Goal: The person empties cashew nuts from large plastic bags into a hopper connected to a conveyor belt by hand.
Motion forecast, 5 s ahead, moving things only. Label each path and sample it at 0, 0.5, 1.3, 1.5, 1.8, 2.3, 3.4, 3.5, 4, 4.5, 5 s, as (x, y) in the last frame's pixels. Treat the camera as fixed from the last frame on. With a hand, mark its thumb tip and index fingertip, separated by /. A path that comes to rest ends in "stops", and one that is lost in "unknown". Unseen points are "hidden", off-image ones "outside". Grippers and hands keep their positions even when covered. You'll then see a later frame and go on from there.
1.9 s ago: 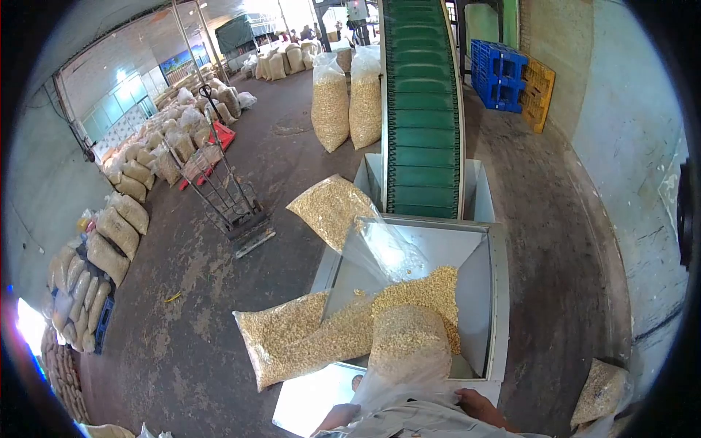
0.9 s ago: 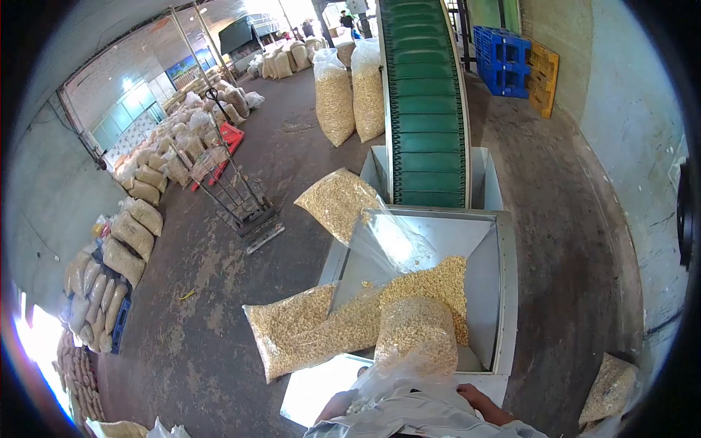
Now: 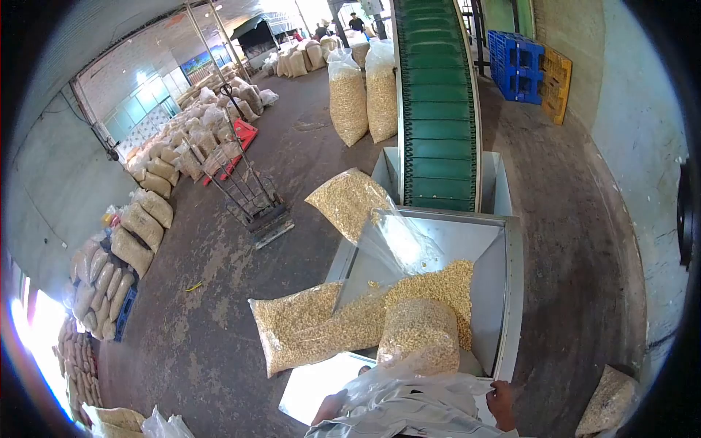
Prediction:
clear plastic cashew bag: (416, 347) (412, 347) (411, 342) (411, 342) (411, 342) (411, 341) (408, 337) (406, 335) (396, 336) (402, 339) (390, 330)
left hand: (349, 401)/(345, 398) (345, 395)/(342, 402) (341, 385)/(341, 385) (351, 385)/(346, 383) (350, 397)/(350, 391) (342, 411)/(343, 408) (364, 369)/(362, 362) (375, 375)/(376, 368) (354, 378)/(356, 381) (343, 364)/(347, 359) (333, 356)/(336, 355)
right hand: (490, 394)/(494, 386) (479, 389)/(484, 386) (487, 383)/(490, 383) (486, 386)/(490, 381) (478, 383)/(489, 371) (461, 364)/(468, 355) (456, 367)/(455, 365) (451, 362)/(451, 362) (440, 370)/(437, 377) (469, 384)/(460, 389) (466, 361)/(461, 368)

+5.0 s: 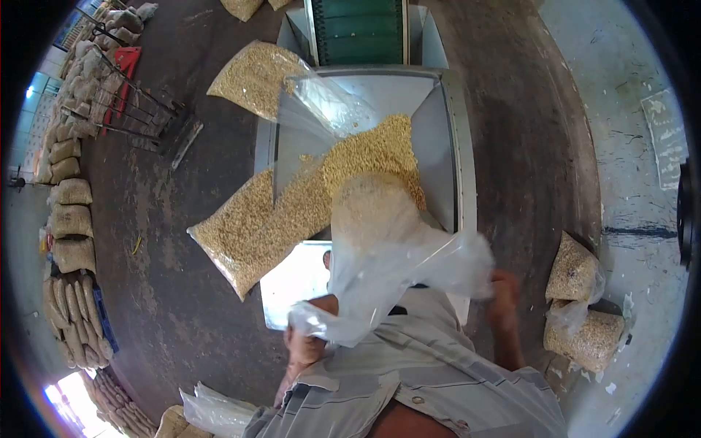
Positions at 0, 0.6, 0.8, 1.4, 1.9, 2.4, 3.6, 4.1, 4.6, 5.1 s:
clear plastic cashew bag: (381, 257) (400, 255) (403, 252) (420, 257) (416, 234) (442, 223) (306, 198) (295, 362) (274, 435) outside
left hand: (321, 318)/(324, 314) (354, 312)/(354, 306) (363, 323)/(366, 315) (362, 350)/(361, 348) (332, 353)/(332, 337) (387, 312)/(386, 325) (349, 399)/(309, 380) (314, 436)/(310, 430) outside outside
right hand: (489, 281)/(481, 288) (460, 295)/(464, 271) (478, 275)/(470, 259) (530, 272)/(521, 249) (540, 235)/(526, 215) (518, 245)/(507, 234) (390, 360)/(376, 353) outside (326, 398)/(316, 385) (242, 359)/(234, 347)

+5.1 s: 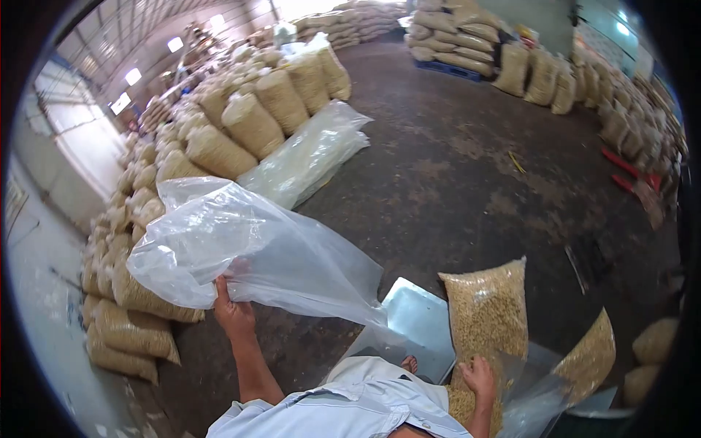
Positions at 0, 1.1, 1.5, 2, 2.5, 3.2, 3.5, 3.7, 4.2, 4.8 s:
clear plastic cashew bag: (252, 252) (212, 196) (238, 162) (251, 137) (268, 83) (344, 103) (365, 109) stops
left hand: (216, 281)/(224, 266) (197, 182)/(195, 180) (244, 141)/(241, 142) (252, 123)/(243, 120) (272, 68)/(273, 62) (351, 98)/(352, 98) (368, 107)/(366, 111) (381, 106)/(379, 108) (431, 129)/(429, 131) (514, 152)/(511, 153)
right hand: (460, 367)/(472, 360) (402, 238)/(403, 245) (388, 193)/(389, 199) (379, 123)/(380, 126) (357, 114)/(358, 118) (360, 126)/(355, 129) (376, 139)/(371, 141) (392, 148)/(386, 149) (419, 167)/(414, 168) (451, 190)/(444, 189)

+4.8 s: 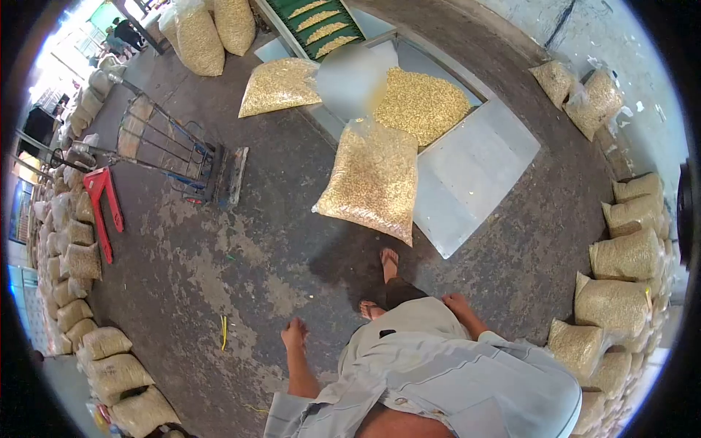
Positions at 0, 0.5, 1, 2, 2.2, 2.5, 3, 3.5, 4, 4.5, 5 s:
clear plastic cashew bag: (289, 87) (289, 87) (289, 87) (289, 87) (289, 87) (289, 87) (289, 87) (289, 87) (272, 79) (279, 60) (267, 37)
left hand: (296, 320)/(300, 322) (284, 276)/(286, 279) (191, 217)/(195, 219) (183, 86)/(186, 89) (190, 83)/(192, 88) (204, 61)/(204, 66) (227, 26)/(225, 29) (253, 47)/(251, 52) (251, 51)/(249, 56) (244, 35)/(244, 36) (241, 3)/(239, 6)
right hand: (441, 297)/(444, 304) (379, 183)/(383, 188) (260, 140)/(264, 146) (255, 44)/(256, 47) (260, 40)/(259, 43) (257, 45)/(255, 48) (235, 35)/(233, 38) (257, 83)/(257, 89) (266, 81)/(266, 88) (250, 70)/(249, 72) (245, 24)/(243, 29)

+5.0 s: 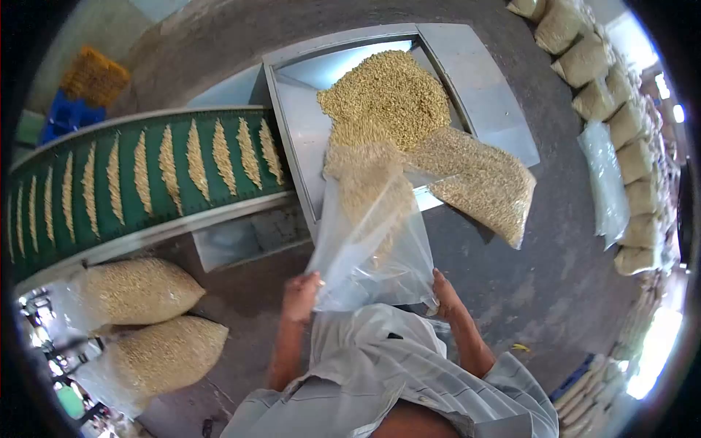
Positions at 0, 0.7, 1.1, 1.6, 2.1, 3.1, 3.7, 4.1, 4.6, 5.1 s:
clear plastic cashew bag: (370, 235) (336, 220) (287, 224) (338, 201) (362, 190) (407, 164) (429, 161) (491, 193) (546, 227) (577, 256)
left hand: (313, 278)/(316, 286) (214, 272)/(220, 265) (163, 281)/(166, 274) (213, 232)/(213, 227) (259, 186)/(257, 183) (386, 111)/(376, 106) (446, 119)/(435, 112) unknown
right hand: (435, 269)/(420, 277) (416, 204)/(416, 199) (301, 199)/(300, 178) (422, 145)/(423, 142) (458, 154)/(456, 157) (440, 128)/(437, 131) (494, 167)/(494, 160) unknown

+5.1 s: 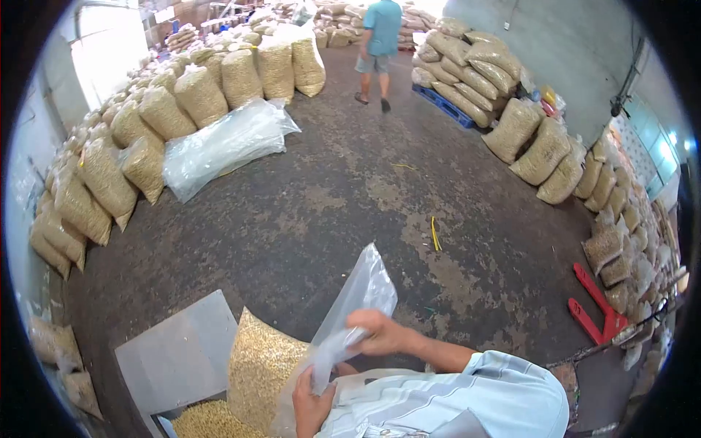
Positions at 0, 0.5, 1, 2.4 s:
clear plastic cashew bag: (342, 326) (343, 206) (306, 117) (237, 53)
left hand: (332, 385)/(316, 372) (303, 288)/(301, 286) (268, 195)/(264, 196) (190, 76)/(188, 77)
right hand: (351, 346)/(350, 334) (382, 154)/(384, 158) (335, 67)/(334, 68) (270, 37)/(269, 37)

